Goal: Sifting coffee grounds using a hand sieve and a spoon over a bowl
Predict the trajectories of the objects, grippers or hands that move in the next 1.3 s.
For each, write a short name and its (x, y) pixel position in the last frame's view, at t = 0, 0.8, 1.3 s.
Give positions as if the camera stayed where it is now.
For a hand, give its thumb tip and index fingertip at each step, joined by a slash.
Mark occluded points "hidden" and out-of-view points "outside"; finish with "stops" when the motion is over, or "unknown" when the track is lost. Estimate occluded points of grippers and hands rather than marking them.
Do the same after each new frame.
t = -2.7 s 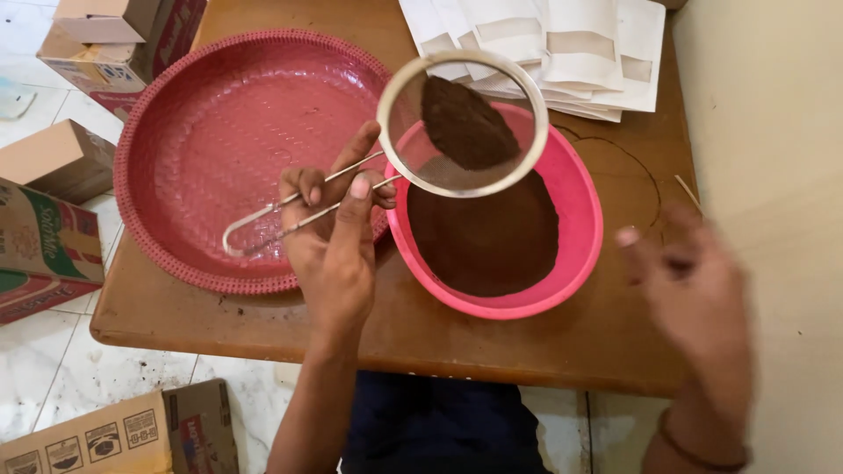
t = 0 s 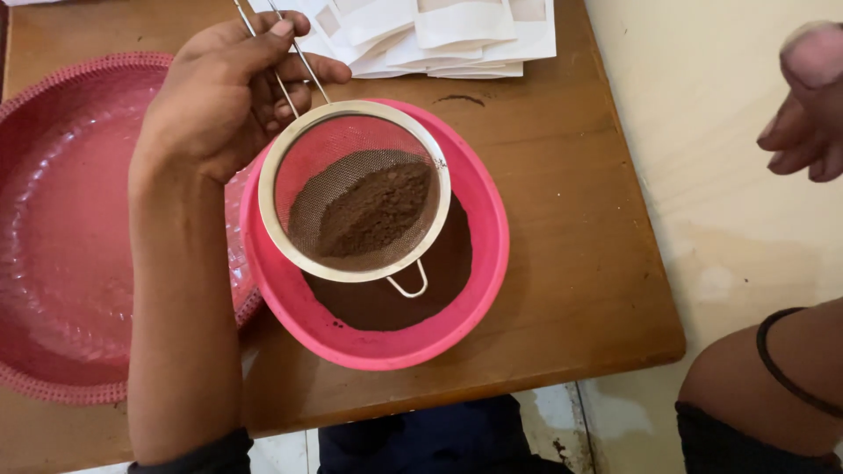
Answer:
metal hand sieve with coffee grounds: (354, 191) (344, 241) (345, 258)
left hand: (291, 27)/(299, 32) (377, 75)/(392, 111) (390, 115)/(396, 152)
right hand: (791, 51)/(768, 137) (456, 67)/(359, 5) (374, 116)/(349, 71)

